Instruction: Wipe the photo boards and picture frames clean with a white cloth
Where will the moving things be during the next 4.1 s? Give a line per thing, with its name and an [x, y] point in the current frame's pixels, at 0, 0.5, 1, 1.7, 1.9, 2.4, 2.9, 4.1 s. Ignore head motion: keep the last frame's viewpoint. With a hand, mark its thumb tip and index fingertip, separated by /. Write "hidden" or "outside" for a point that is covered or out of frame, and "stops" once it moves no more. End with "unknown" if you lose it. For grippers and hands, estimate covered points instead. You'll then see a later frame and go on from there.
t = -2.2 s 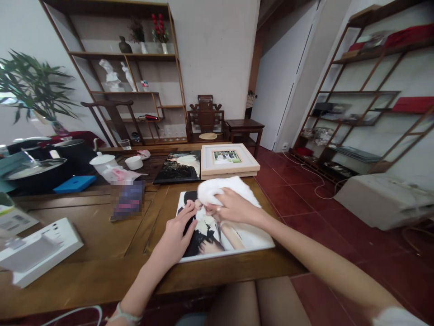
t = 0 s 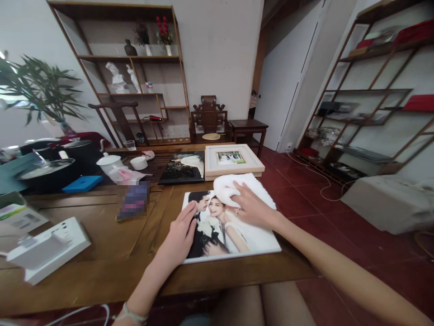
fluffy white cloth: [244, 193] [247, 239] [242, 204] [237, 193] [242, 214] [230, 196] [235, 256] [260, 211]
right hand: [232, 208]/[227, 204] [245, 276]/[229, 265] [223, 222]/[220, 217] [220, 206]/[218, 201] [226, 242]/[220, 236] [216, 214]/[210, 208] [224, 305]/[214, 286] [247, 229]/[243, 228]

